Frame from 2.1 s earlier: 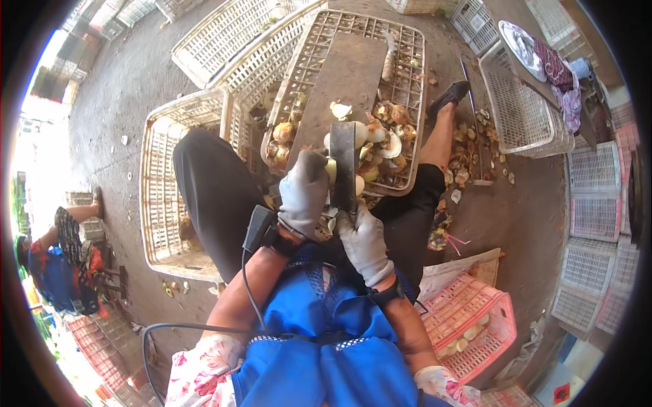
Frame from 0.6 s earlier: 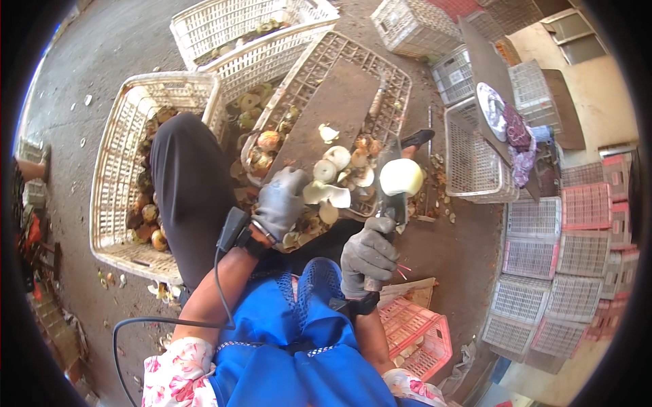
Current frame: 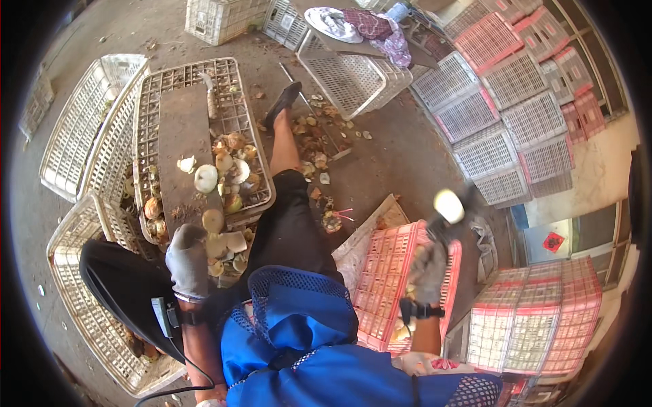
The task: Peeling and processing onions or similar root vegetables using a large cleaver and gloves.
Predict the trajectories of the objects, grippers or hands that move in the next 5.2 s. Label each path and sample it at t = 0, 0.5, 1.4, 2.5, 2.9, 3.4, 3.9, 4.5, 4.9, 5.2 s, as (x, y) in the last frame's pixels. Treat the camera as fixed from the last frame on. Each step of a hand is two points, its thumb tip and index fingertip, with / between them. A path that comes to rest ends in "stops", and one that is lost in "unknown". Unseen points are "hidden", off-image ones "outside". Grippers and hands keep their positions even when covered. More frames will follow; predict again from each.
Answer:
large steel cleaver: (454, 216) (413, 210) (200, 143) (217, 211) (209, 230) (199, 200) (216, 225) (197, 228) (210, 233) (188, 222)
yellow-green onion: hidden hidden hidden (189, 217) (189, 224) (189, 223) (185, 230) (189, 228) (192, 223) (194, 220)
left hand: (193, 239)/(196, 233) (171, 238)/(165, 224) (169, 319)/(164, 319) (203, 231)/(172, 203) (205, 238)/(175, 215) (203, 236)/(175, 211) (200, 242)/(159, 206) (212, 237)/(180, 210) (215, 231)/(182, 213) (220, 232)/(190, 211)
right hand: (435, 242)/(427, 254) (405, 227)/(402, 231) (214, 173)/(217, 175) (251, 239)/(244, 223) (261, 257)/(248, 235) (221, 226)/(224, 220) (240, 261)/(238, 251) (247, 248)/(238, 228) (265, 252)/(251, 228) (245, 237)/(233, 216)

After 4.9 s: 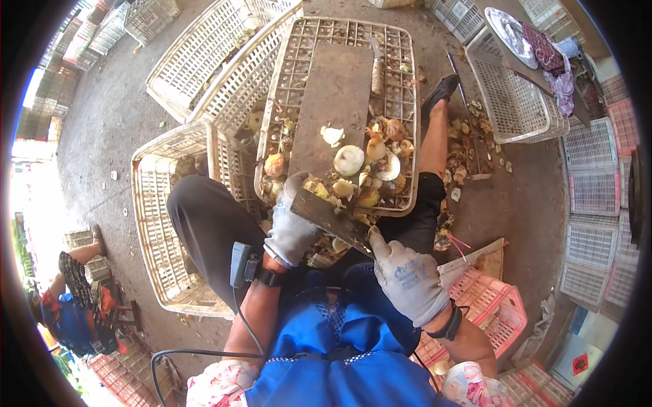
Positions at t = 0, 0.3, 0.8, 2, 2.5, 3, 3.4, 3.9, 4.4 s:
large steel cleaver: (330, 219) (310, 195) (377, 160) (329, 187) (328, 188) (348, 183) (361, 183) (403, 191) (522, 337)
yellow-green onion: (313, 195) (316, 194) (315, 192) (314, 188) (315, 187) (331, 181) (356, 166) (396, 165) (530, 329)
left hand: (335, 214)/(306, 179) (339, 217)/(316, 182) (334, 199)/(296, 162) (325, 195)/(308, 161) (307, 192)/(310, 169) (313, 188)/(311, 166) (328, 174)/(324, 166) (330, 172)/(327, 166) (326, 200)/(321, 189)
right hand: (377, 262)/(375, 233) (364, 237)/(361, 210) (372, 207)/(370, 201) (331, 234)/(335, 230) (331, 233)/(339, 234) (351, 221)/(354, 228) (379, 206)/(376, 216) (416, 226)/(407, 213) (499, 336)/(502, 331)

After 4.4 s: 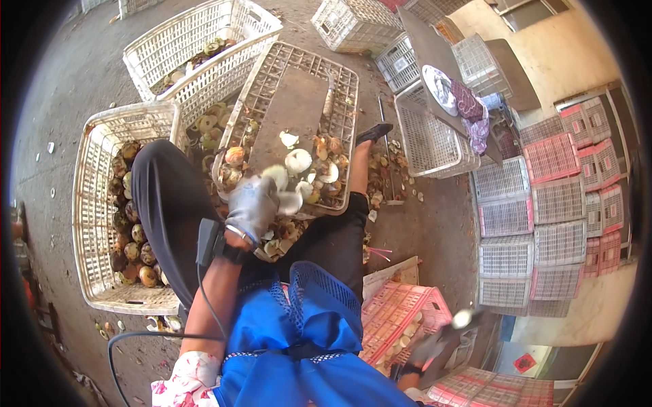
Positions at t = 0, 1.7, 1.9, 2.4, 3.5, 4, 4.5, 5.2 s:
large steel cleaver: (456, 328) (271, 117) (273, 120) (303, 164) (277, 216) (266, 199) (304, 161) (293, 206)
reddish-brown onion: hidden (130, 213) (105, 198) (264, 186) (263, 193) (270, 191) (271, 193) (264, 193)
left hand: (271, 197)/(267, 187) (124, 217)/(134, 208) (79, 215)/(107, 183) (274, 203)/(253, 165) (272, 210)/(248, 176) (275, 209)/(266, 180) (284, 211)/(261, 172) (274, 216)/(247, 167)
right hand: (433, 330)/(434, 327) (274, 145)/(273, 153) (273, 147)/(273, 153) (310, 211)/(308, 200) (318, 251)/(315, 226) (308, 238)/(307, 210) (303, 196)/(300, 196) (303, 246)/(309, 245)

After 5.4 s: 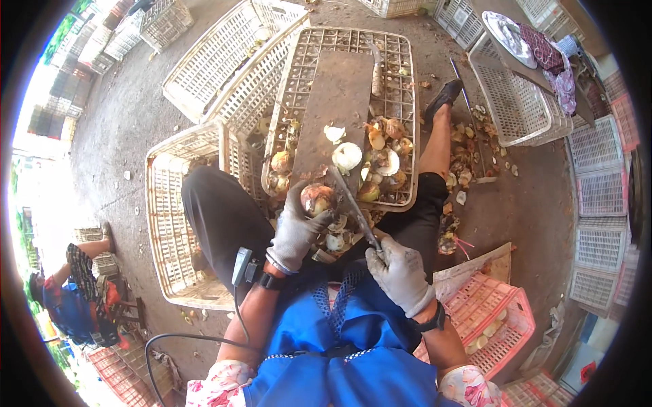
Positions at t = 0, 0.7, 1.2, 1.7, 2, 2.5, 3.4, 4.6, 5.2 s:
large steel cleaver: (354, 206) (328, 222) (299, 187) (357, 163) (351, 192) (329, 192) (334, 190) (367, 182) (380, 183)
reddish-brown onion: (318, 199) (324, 202) (323, 200) (318, 195) (324, 188) (319, 192) (323, 193) (346, 185) (370, 160)
left hand: (333, 207)/(303, 178) (339, 219)/(317, 185) (338, 218)/(313, 193) (339, 202)/(303, 177) (317, 191)/(308, 174) (315, 194)/(309, 179) (330, 201)/(317, 174) (328, 193)/(322, 179) (340, 185)/(332, 170)
right hand: (369, 251)/(372, 237) (382, 257)/(376, 229) (343, 217)/(343, 204) (359, 206)/(360, 205) (353, 241)/(356, 238) (337, 235)/(342, 230) (338, 235)/(341, 238) (371, 220)/(376, 238) (395, 208)/(377, 197)

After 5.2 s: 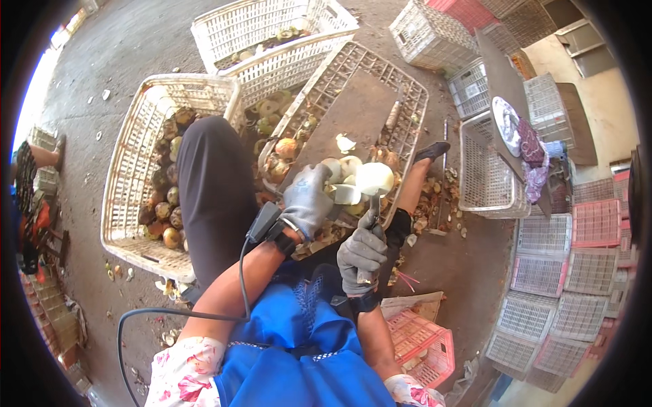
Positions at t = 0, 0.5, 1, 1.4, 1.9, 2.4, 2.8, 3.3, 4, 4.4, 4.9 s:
large steel cleaver: (375, 201) (393, 199) (379, 214) (379, 159) (335, 130) (386, 159) (400, 159) (398, 162) (373, 178) (320, 196) (334, 211)
reddish-brown onion: (374, 179) (364, 196) (325, 204) (320, 182) (478, 378) hidden hidden hidden hidden hidden hidden
yellow-brown onion: hidden hidden hidden hidden hidden hidden hidden hidden (135, 142) (284, 154) (318, 193)
left hand: (329, 191)/(328, 175) (325, 219)/(329, 165) (338, 217)/(336, 179) (290, 166)/(321, 162) (432, 342)/(454, 310) (118, 178)/(120, 171) (199, 219)/(197, 212) (213, 207)/(201, 199) (127, 147)/(136, 133) (277, 161)/(282, 137) (319, 219)/(314, 177)
right hand: (377, 227)/(371, 211) (377, 240)/(365, 263) (343, 258)/(336, 271) (366, 188)/(357, 192) (342, 178)/(335, 182) (376, 185)/(367, 193) (389, 186)/(379, 191) (387, 189)/(380, 199) (377, 186)/(382, 187) (343, 240)/(348, 230) (360, 259)/(365, 235)

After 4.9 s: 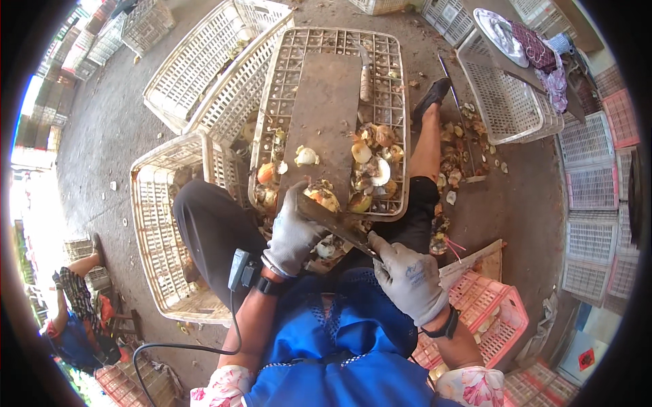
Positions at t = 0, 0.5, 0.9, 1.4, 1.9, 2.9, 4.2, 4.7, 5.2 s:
large steel cleaver: (332, 222) (339, 234) (325, 202) (356, 199) (342, 222) (344, 240) (367, 193) (367, 197) (331, 211)
yellow-brown onion: (320, 201) (323, 205) (321, 207) (326, 201) (318, 213) (328, 213) (325, 219) (323, 212) (319, 213)
left hand: (330, 227)/(309, 187) (337, 227)/(309, 192) (339, 225)/(309, 191) (315, 213)/(313, 171) (335, 232)/(303, 194) (342, 235)/(312, 202) (346, 233)/(302, 196) (314, 213)/(306, 200) (313, 214)/(303, 199)
right hand: (376, 262)/(373, 236) (388, 272)/(383, 241) (347, 209)/(349, 203) (368, 240)/(375, 243) (384, 268)/(383, 243) (404, 265)/(391, 236) (371, 248)/(372, 242) (362, 253)/(364, 247) (338, 254)/(347, 255)

